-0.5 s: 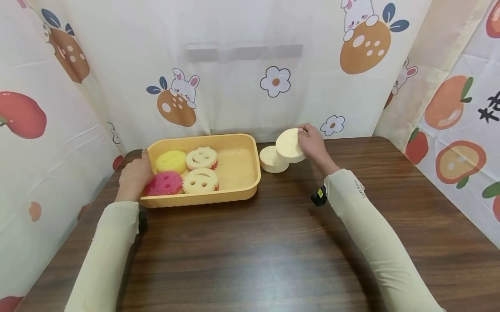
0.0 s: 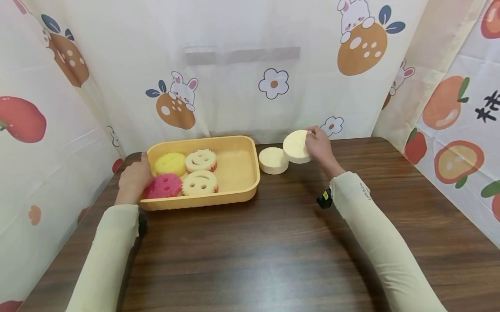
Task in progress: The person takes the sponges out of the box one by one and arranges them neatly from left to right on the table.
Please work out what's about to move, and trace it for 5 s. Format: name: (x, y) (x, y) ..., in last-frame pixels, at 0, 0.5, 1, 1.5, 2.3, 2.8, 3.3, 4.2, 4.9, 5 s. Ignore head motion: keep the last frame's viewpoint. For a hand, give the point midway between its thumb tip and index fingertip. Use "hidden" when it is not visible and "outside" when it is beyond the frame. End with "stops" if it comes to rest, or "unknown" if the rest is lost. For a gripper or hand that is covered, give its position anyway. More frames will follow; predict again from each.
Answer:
plain cream round sponge: (298, 146) (303, 148) (305, 150) (306, 153) (305, 157) stops
right hand: (309, 131) (315, 133) (320, 135) (320, 139) (314, 145) (312, 148) (314, 145) (310, 134) (294, 129) (291, 129)

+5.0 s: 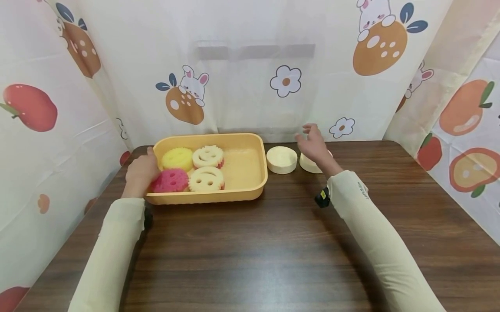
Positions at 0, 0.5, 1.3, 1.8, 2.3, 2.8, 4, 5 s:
right hand: (301, 129) (286, 130) (268, 130) (254, 132) (244, 134) (237, 136) (225, 136) (221, 128)

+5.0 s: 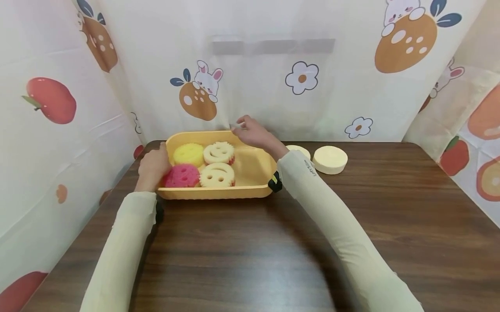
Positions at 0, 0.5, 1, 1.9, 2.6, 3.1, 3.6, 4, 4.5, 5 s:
right hand: (233, 125) (233, 123) (225, 123) (225, 129) (220, 138) (218, 143) (220, 146) (223, 145) (222, 158) (224, 158)

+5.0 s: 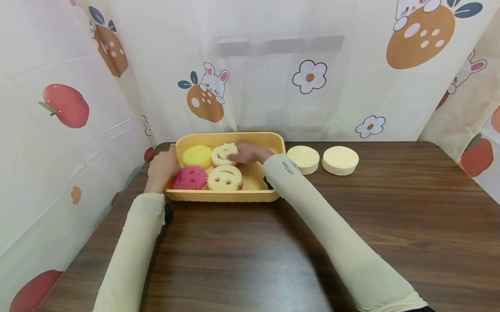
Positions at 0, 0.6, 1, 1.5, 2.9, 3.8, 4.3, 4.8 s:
cream and pink smiley sponge: (226, 156) (226, 155) (227, 156) (227, 153) (229, 151) (228, 149) (227, 145) (232, 144)
right hand: (231, 159) (232, 160) (234, 150) (234, 148) (234, 140) (235, 139) (235, 136) (239, 135)

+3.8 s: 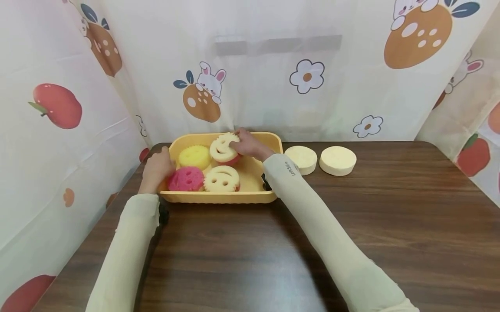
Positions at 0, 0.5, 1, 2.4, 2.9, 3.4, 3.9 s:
cream and pink smiley sponge: (225, 149) (224, 145) (229, 144) (242, 133) (255, 132) (266, 129) (277, 128)
right hand: (232, 139) (231, 136) (236, 136) (250, 122) (263, 119) (276, 117) (288, 116)

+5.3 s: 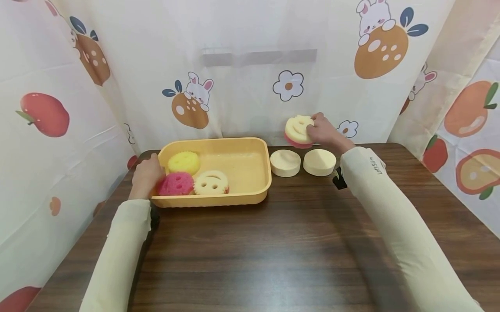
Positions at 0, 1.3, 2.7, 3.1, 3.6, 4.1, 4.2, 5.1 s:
cream and pink smiley sponge: (300, 132) (328, 136) (347, 144) (350, 150) (353, 155) (353, 159) stops
right hand: (312, 121) (343, 125) (365, 137) (369, 145) (372, 150) (372, 154) stops

